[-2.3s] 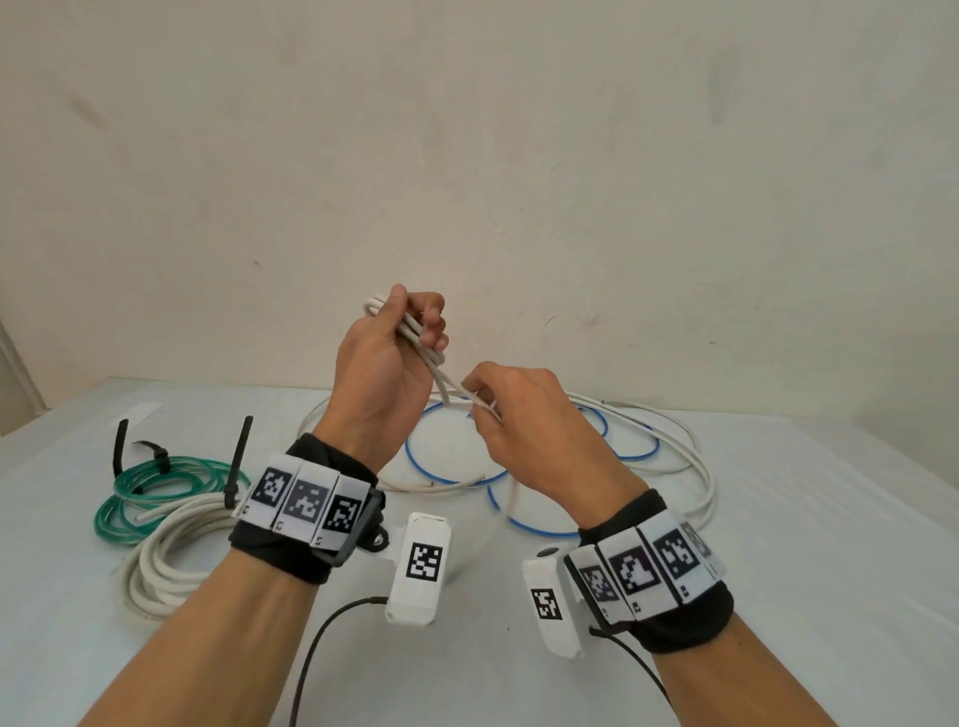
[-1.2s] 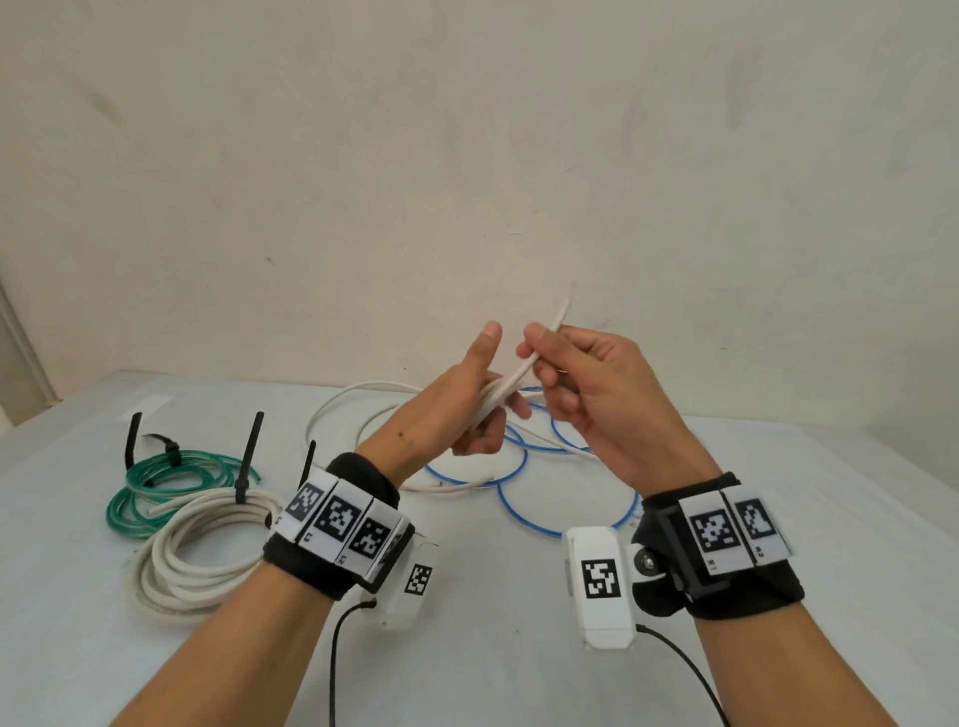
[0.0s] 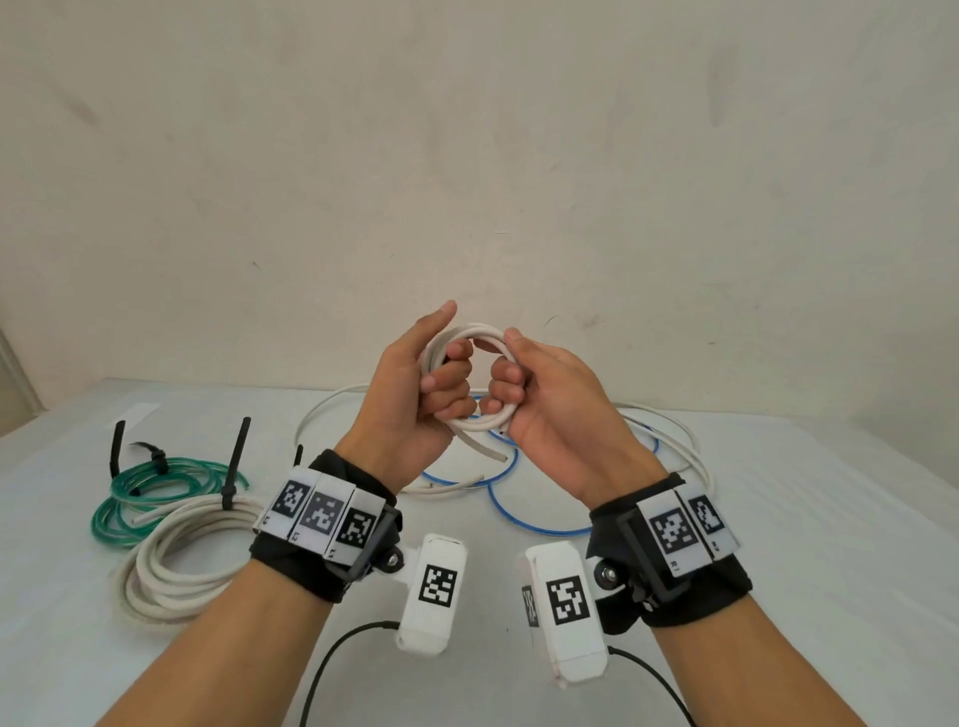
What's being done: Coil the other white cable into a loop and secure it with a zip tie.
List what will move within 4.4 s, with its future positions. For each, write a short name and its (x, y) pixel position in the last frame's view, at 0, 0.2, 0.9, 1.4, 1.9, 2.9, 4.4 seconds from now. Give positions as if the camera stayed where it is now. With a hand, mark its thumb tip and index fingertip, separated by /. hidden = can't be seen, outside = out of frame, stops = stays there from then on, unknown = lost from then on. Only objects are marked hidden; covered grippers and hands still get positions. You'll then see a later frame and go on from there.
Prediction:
short white cable: (472, 378) (496, 364) (471, 378) (460, 374) (463, 374) (500, 348) (501, 426)
left hand: (452, 307)/(452, 356) (464, 322)/(484, 343) (458, 318)/(442, 350) (435, 311)/(428, 348) (439, 307)/(438, 347) (466, 335)/(481, 355) (480, 391)/(485, 353)
right hand: (508, 335)/(482, 343) (538, 334)/(511, 337) (502, 342)/(466, 367) (508, 350)/(477, 370) (504, 355)/(479, 384) (514, 366)/(500, 369) (510, 385)/(476, 391)

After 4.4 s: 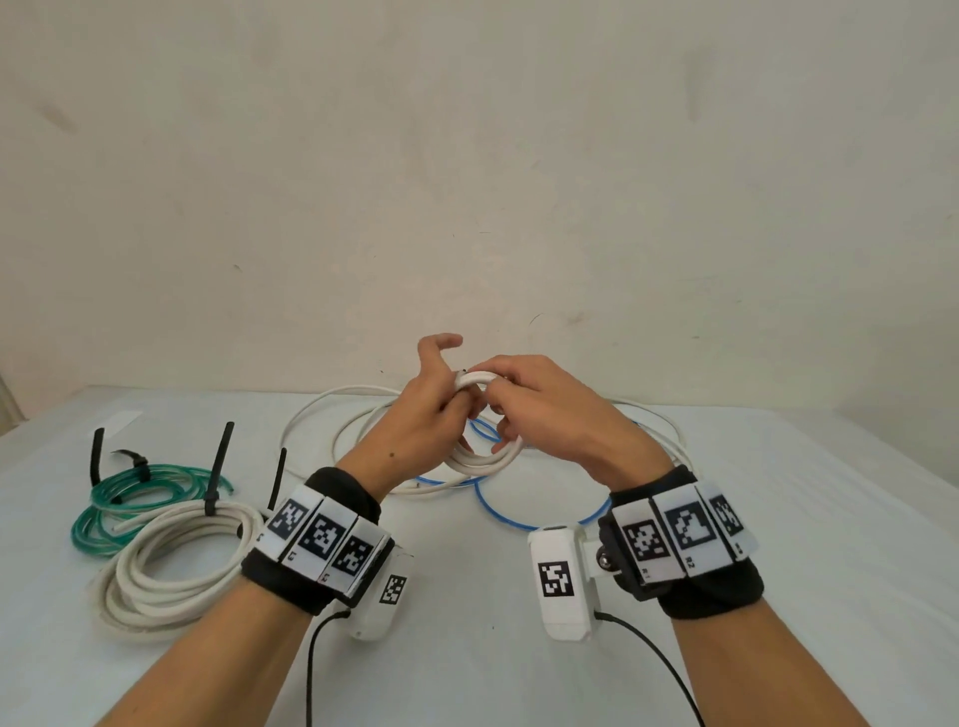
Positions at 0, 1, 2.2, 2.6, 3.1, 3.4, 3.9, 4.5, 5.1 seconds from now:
short white cable: (484, 424) (488, 448) (480, 432) (482, 428) (494, 419) (479, 416) (467, 423) (484, 409) (459, 429)
left hand: (463, 390)/(467, 351) (481, 401)/(471, 369) (463, 381)/(477, 395) (454, 388)/(463, 379) (481, 362)/(489, 382) (445, 361)/(457, 381) (437, 361)/(414, 380) (457, 345)/(464, 391) (447, 366)/(444, 394)
right hand: (491, 383)/(458, 390) (478, 378)/(485, 400) (486, 361)/(492, 388) (490, 356)/(499, 390) (510, 362)/(515, 383) (498, 355)/(501, 380) (477, 366)/(479, 390) (499, 350)/(514, 371) (459, 380)/(457, 409)

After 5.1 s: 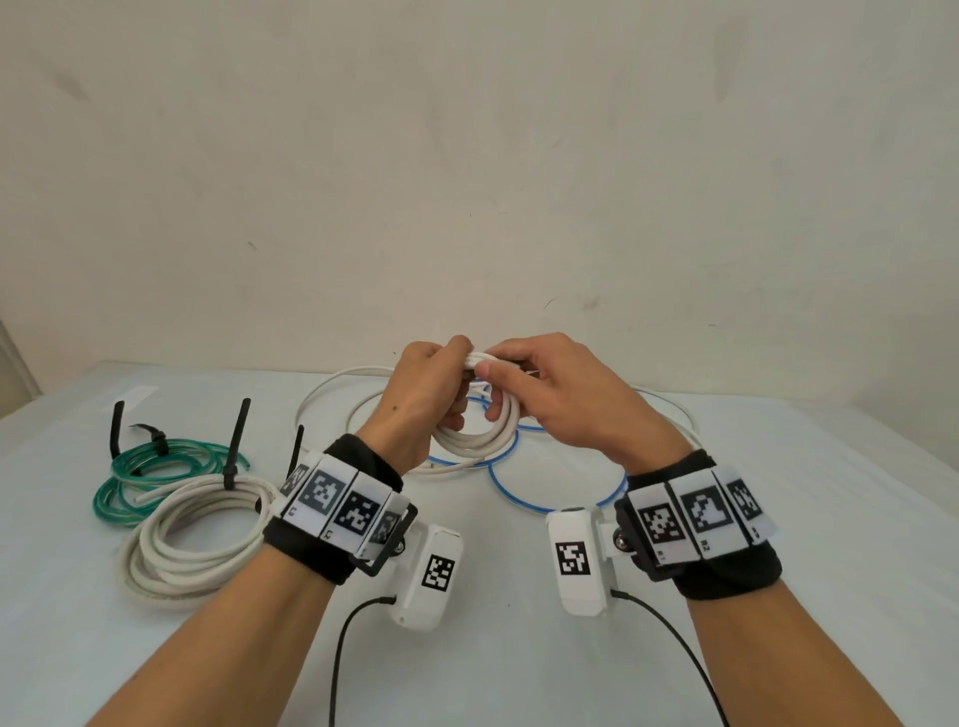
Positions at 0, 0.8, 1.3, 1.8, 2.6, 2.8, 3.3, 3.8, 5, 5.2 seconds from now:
short white cable: (478, 409) (523, 341) (571, 390) (590, 493) (582, 474) (557, 447) (513, 437) (515, 419) (523, 438) (523, 440)
white zip tie: hidden hidden outside outside (504, 563) (493, 487) (507, 387) (508, 354) (495, 371) (502, 382)
left hand: (466, 347)/(464, 374) (505, 287)/(528, 291) (546, 417)/(540, 439) outside (490, 551)/(481, 559) (473, 476)/(467, 491) (488, 387)/(506, 390) (482, 343)/(518, 383) (486, 379)/(495, 364) (490, 395)/(507, 384)
right hand: (479, 360)/(476, 390) (540, 299)/(526, 326) (593, 341)/(575, 372) (596, 430)/(607, 480) (602, 423)/(585, 459) (585, 404)/(553, 429) (528, 385)/(501, 416) (527, 374)/(506, 395) (509, 375)/(504, 412) (510, 379)/(495, 414)

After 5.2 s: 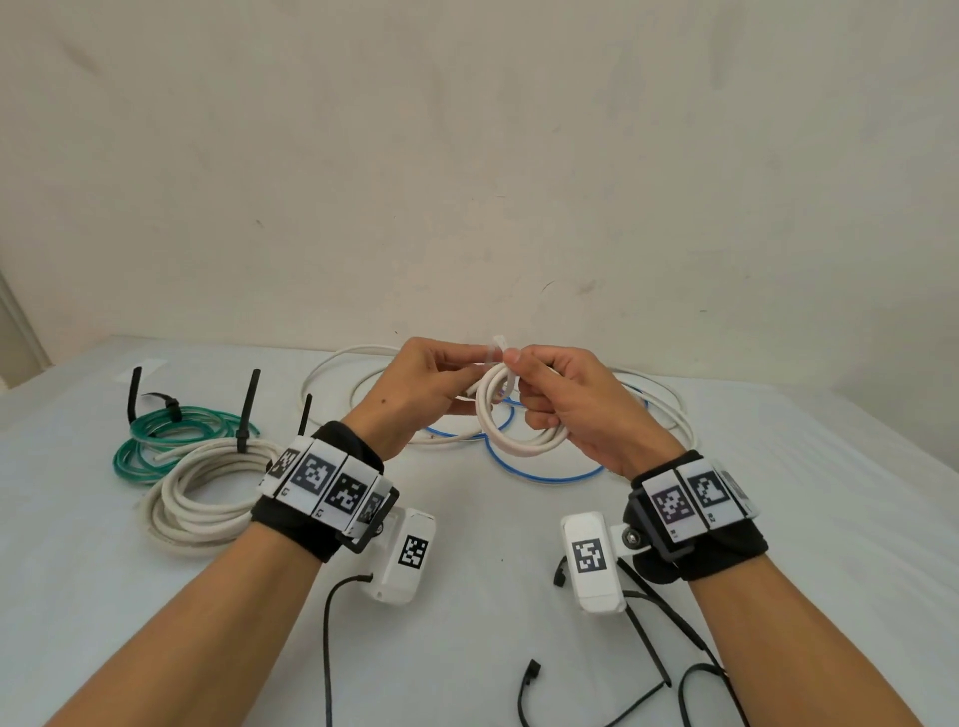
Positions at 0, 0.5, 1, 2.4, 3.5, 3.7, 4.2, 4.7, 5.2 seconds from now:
short white cable: (518, 409) (517, 424) (526, 416) (521, 417) (517, 414) (516, 412) (515, 417) (510, 419) (502, 423)
white zip tie: (501, 354) (493, 366) (503, 370) (504, 365) (500, 368) (502, 364) (502, 366) (494, 368) (484, 363)
left hand: (489, 368)/(505, 358) (491, 376)/(506, 378) (496, 363)/(497, 315) (494, 367)/(491, 345) (495, 362)/(492, 348) (493, 360)/(491, 347) (488, 359)/(491, 346) (482, 353)/(489, 360) (480, 342)/(482, 340)
right hand: (508, 352)/(493, 384) (499, 366)/(485, 394) (508, 362)/(490, 384) (506, 357)/(496, 389) (502, 356)/(481, 384) (505, 352)/(480, 381) (505, 359)/(495, 394) (499, 364)/(491, 389) (493, 367)/(490, 402)

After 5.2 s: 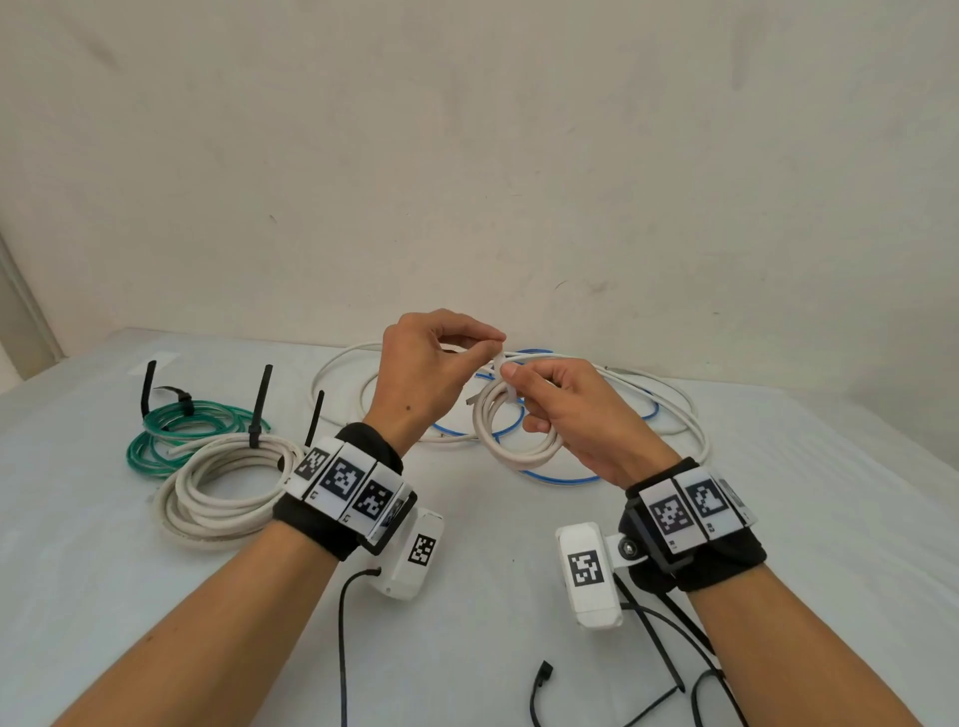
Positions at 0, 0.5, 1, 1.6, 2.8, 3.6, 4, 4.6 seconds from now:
short white cable: (515, 423) (519, 410) (508, 425) (511, 424) (522, 406) (518, 409) (504, 394) (496, 409)
white zip tie: (499, 363) (502, 356) (498, 373) (493, 367) (498, 343) (499, 345) (500, 337) (515, 341)
left hand: (494, 341)/(497, 339) (475, 327)/(472, 336) (489, 346)/(489, 348) (473, 330)/(477, 334) (489, 330)/(482, 336) (493, 328)/(484, 332) (502, 339)/(516, 334) (505, 355)/(507, 353)
right hand: (507, 367)/(504, 402) (521, 352)/(495, 381) (503, 368)/(497, 402) (508, 369)/(493, 393) (521, 353)/(510, 379) (516, 350)/(504, 383) (526, 337)/(520, 353) (522, 339)/(515, 343)

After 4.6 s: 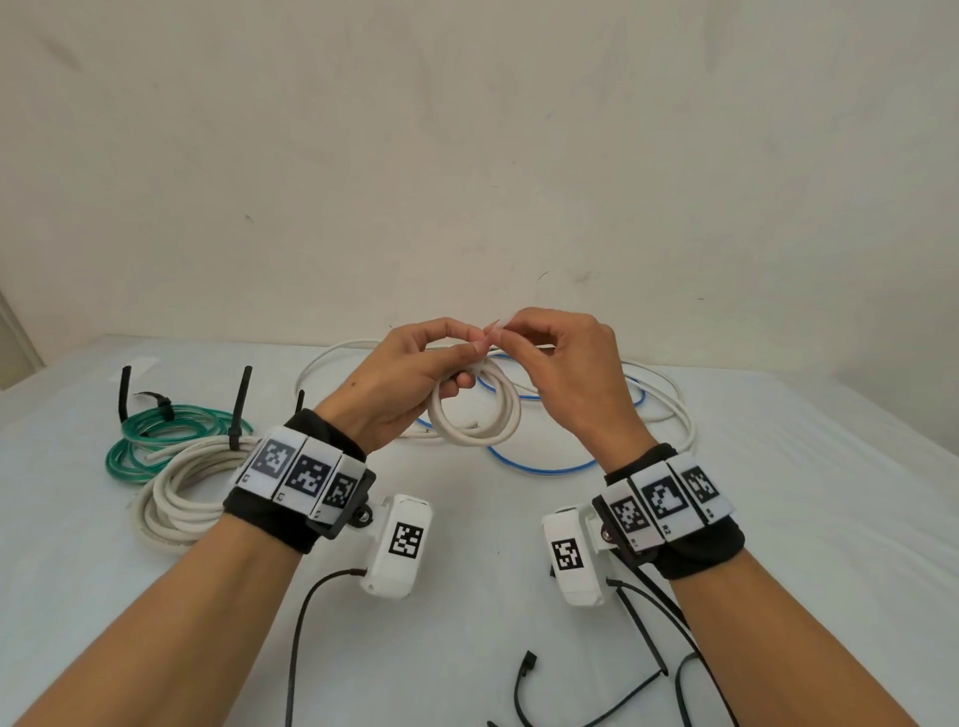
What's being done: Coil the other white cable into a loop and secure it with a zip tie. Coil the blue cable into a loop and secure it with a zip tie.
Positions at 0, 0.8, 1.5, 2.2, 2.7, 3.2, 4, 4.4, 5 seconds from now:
short white cable: (475, 402) (481, 386) (424, 407) (353, 510) (335, 530) (268, 565) stops
white zip tie: (491, 333) (486, 320) (451, 370) (388, 447) (376, 423) (374, 429) (372, 442) stops
blue cable: (527, 420) (527, 420) (527, 420) (527, 420) (425, 408) (480, 411) (440, 379) (428, 405) (375, 352)
left hand: (483, 347)/(485, 345) (480, 333)/(484, 330) (397, 391)/(397, 406) (333, 441)/(320, 448) (385, 514)/(395, 500) (527, 326)/(535, 358) (426, 302)/(383, 323) (390, 294)/(377, 354) (416, 228)/(438, 283)
right hand: (500, 330)/(492, 335) (494, 321)/(495, 321) (453, 389)/(467, 420) (516, 481)/(525, 457) (498, 400)/(502, 405) (502, 264)/(499, 264) (550, 286)/(553, 282) (529, 330)/(529, 342) (459, 356)/(453, 375)

